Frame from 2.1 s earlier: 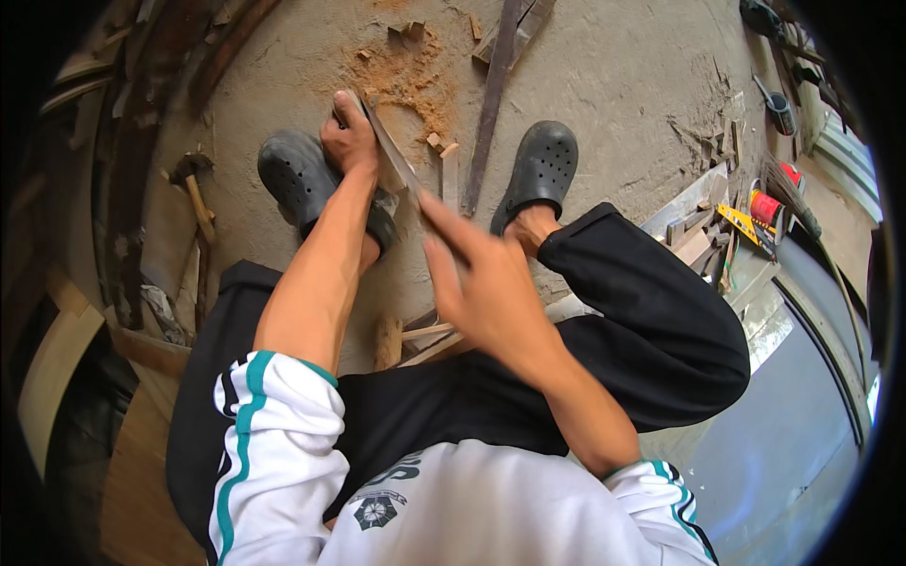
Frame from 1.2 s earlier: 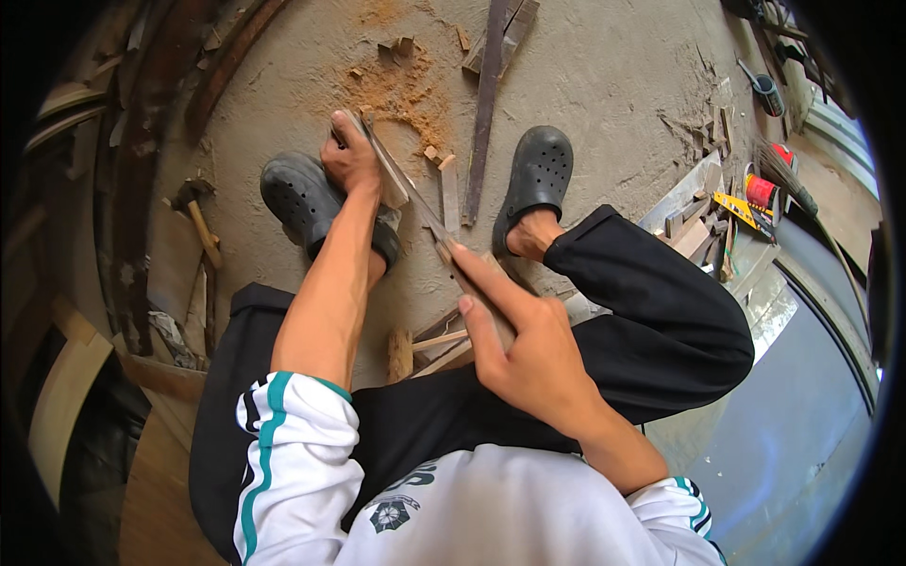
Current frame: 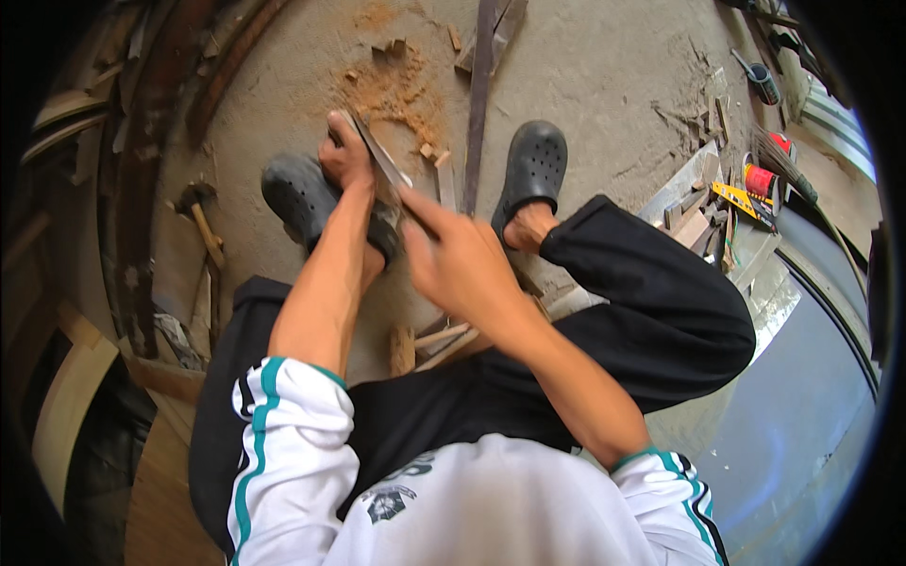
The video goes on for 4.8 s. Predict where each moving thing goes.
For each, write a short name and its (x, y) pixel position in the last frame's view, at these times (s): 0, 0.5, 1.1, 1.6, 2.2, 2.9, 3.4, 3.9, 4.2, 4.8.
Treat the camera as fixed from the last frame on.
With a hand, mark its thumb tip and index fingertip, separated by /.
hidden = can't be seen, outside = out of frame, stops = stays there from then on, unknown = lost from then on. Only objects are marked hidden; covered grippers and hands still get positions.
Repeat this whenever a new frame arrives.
hand saw with wooden handle: (398, 181) (389, 169) (420, 212) (403, 177) (401, 174) (380, 148) (384, 154) (386, 165) (391, 168) (412, 191)
right hand: (423, 236)/(411, 196) (425, 226)/(412, 190) (456, 268)/(443, 226) (440, 241)/(430, 203) (436, 240)/(431, 204) (412, 218)/(410, 183) (420, 234)/(416, 195) (424, 229)/(416, 195) (437, 235)/(430, 204) (452, 256)/(448, 226)

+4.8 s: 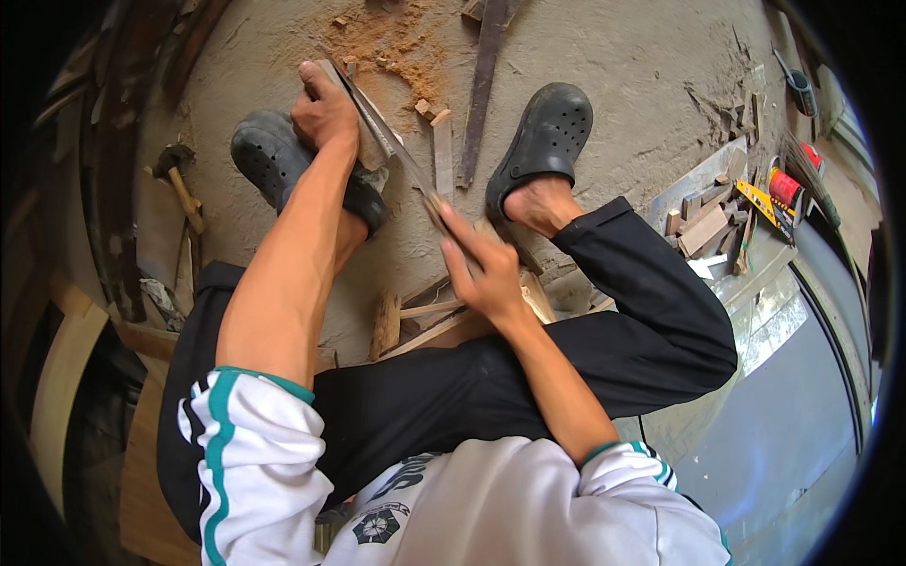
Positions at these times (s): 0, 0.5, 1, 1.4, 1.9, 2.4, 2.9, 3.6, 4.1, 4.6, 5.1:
hand saw with wooden handle: (405, 160) (386, 143) (387, 136) (378, 126) (404, 153) (411, 154) (390, 132) (401, 144) (403, 147) (375, 109) (357, 89)
right hand: (448, 239)/(445, 205) (429, 230)/(425, 189) (438, 225)/(435, 189) (425, 199)/(421, 163) (462, 241)/(458, 206) (456, 229)/(453, 192) (436, 217)/(432, 177) (450, 228)/(449, 191) (449, 224)/(446, 187) (439, 187)/(433, 152) (398, 158)/(393, 124)

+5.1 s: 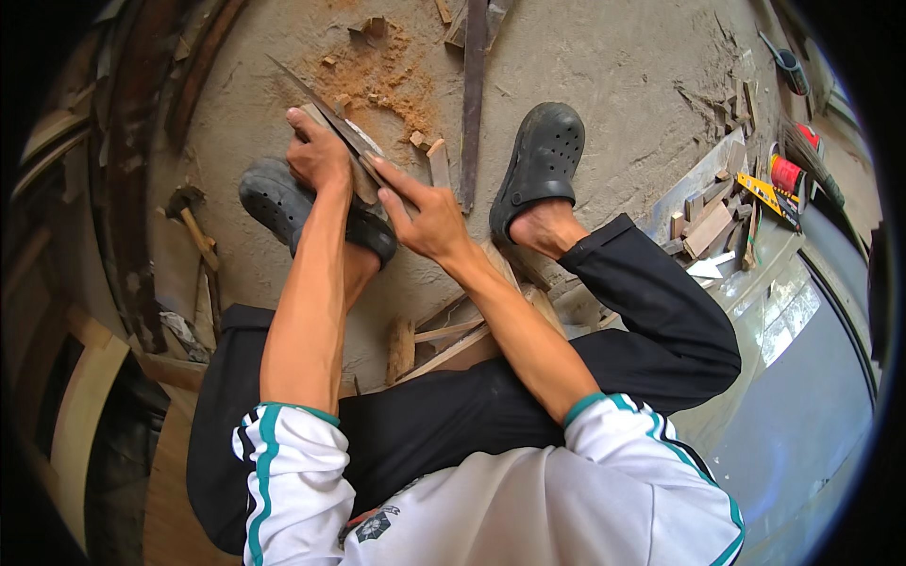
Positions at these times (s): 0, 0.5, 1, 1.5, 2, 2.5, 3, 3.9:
hand saw with wooden handle: (347, 134) (361, 148) (378, 168) (399, 188) (362, 145) (334, 121) (357, 145) (390, 177)
right hand: (393, 197)/(384, 165) (406, 209)/(400, 176) (439, 243)/(433, 210) (463, 261)/(453, 232) (425, 209)/(417, 177) (379, 180)/(370, 148) (407, 211)/(402, 179) (436, 239)/(428, 207)

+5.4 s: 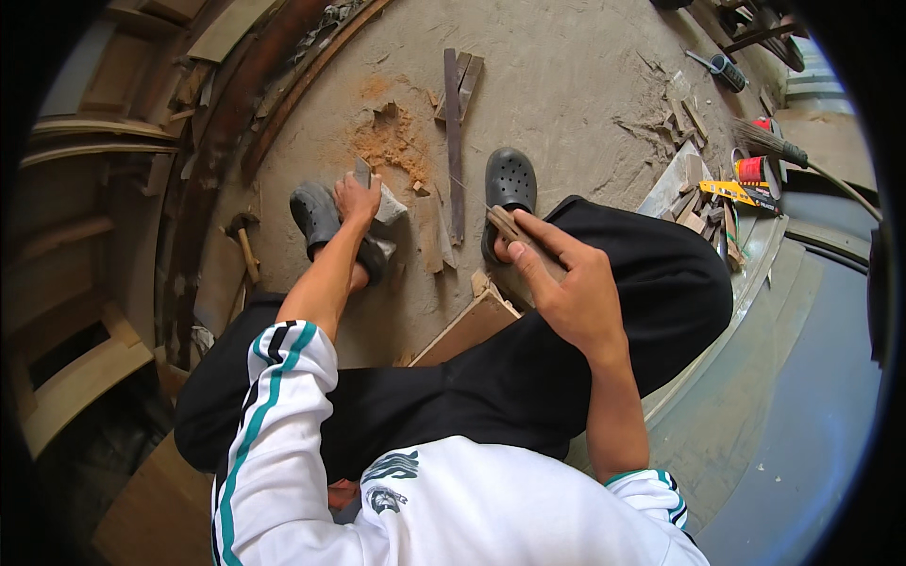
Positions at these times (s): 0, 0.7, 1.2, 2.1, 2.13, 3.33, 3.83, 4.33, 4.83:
hand saw with wooden handle: (501, 219) (332, 244) (249, 271) (255, 201) (252, 197) (230, 173) (286, 272) (371, 256) (395, 201)
mitered wood piece: (364, 178) (371, 181) (340, 222) (436, 238) (437, 238) (448, 223) (461, 232) (451, 241) (444, 212)
left hand: (379, 176)/(351, 174) (344, 146)/(358, 119) (294, 184)/(305, 145) (386, 150)/(382, 161) (380, 147)/(380, 161) (397, 167)/(385, 164) (361, 151)/(374, 157) (410, 145)/(400, 144) (298, 138)/(330, 155)
right hand: (516, 247)/(522, 218) (456, 232)/(463, 202) (348, 217)/(365, 192) (446, 218)/(450, 201) (448, 217)/(450, 200) (455, 216)/(448, 196) (464, 210)/(445, 207) (454, 217)/(459, 204) (440, 186)/(446, 184)

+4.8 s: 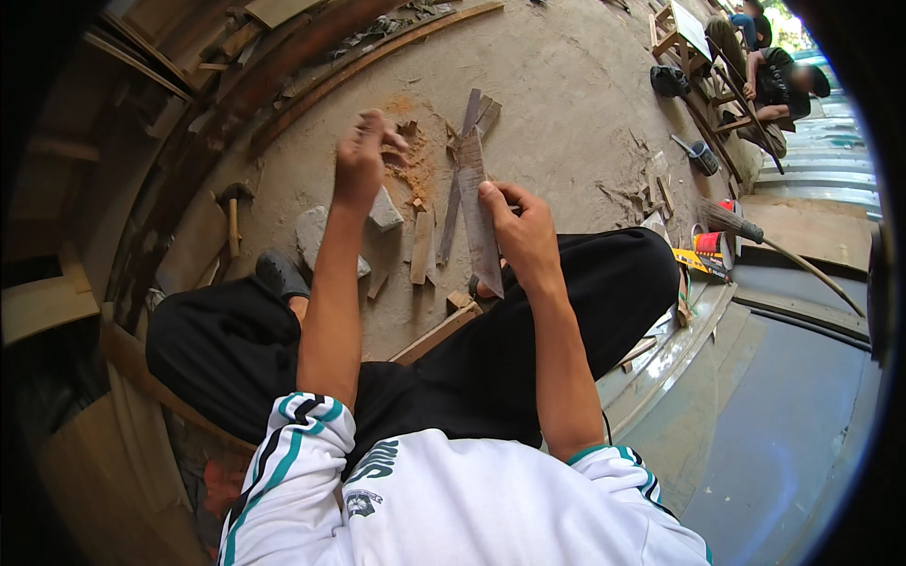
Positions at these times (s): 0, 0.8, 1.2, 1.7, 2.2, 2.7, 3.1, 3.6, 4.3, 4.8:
hand saw with wooden handle: (484, 152) (459, 145) (454, 165) (456, 166) (494, 158) (497, 187) stops
mitered wood piece: (478, 212) (454, 210) (436, 239) (420, 237) (418, 250) (394, 244) (370, 240) (368, 180) (420, 148) (405, 151)
mitered wood piece: (432, 248) (432, 248) (432, 248) (432, 248) (432, 248) (432, 248) (429, 234) (436, 158) (528, 112) (512, 111)
tan wood offcut strip: (420, 248) (406, 247) (392, 272) (392, 276) (392, 281) stops
left hand: (375, 112)/(393, 138) (402, 271)/(389, 238) (392, 285)/(377, 263) (396, 234)/(407, 243) (401, 234)/(395, 248) (368, 215)/(383, 216) (364, 210)/(365, 205) (356, 171)/(378, 173) (431, 124)/(442, 136) (423, 134)/(431, 133)
right hand: (485, 188)/(483, 191) (461, 223)/(465, 211) (443, 248)/(444, 236) (450, 265)/(446, 238) (484, 244)/(487, 216) (440, 254)/(429, 244) (428, 258)/(421, 254) (444, 177)/(444, 163) (514, 118)/(503, 112) (498, 112)/(481, 92)

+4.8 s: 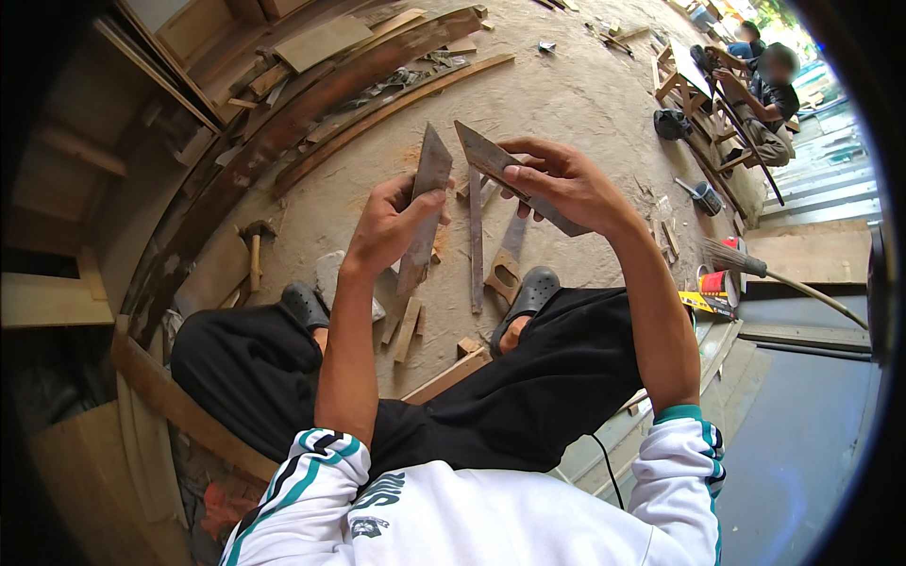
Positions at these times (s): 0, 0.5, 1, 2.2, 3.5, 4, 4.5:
mitered wood piece: (425, 205) (428, 203) (425, 218) (404, 242) (405, 237) (421, 241) (423, 237)
mitered wood piece: (518, 178) (513, 191) (507, 205) (484, 220) (517, 196) (520, 188) (519, 168)
left hand: (442, 191)/(449, 189) (450, 189)/(454, 185) (444, 185)/(456, 174) (390, 163)/(415, 176) (359, 157)/(410, 187) (377, 159)/(428, 187) (381, 157)/(434, 185)
right hand: (508, 172)/(494, 153) (504, 183)/(488, 160) (495, 198)/(475, 157) (471, 202)/(462, 175) (509, 150)/(493, 167) (554, 130)/(495, 137) (540, 131)/(512, 125)

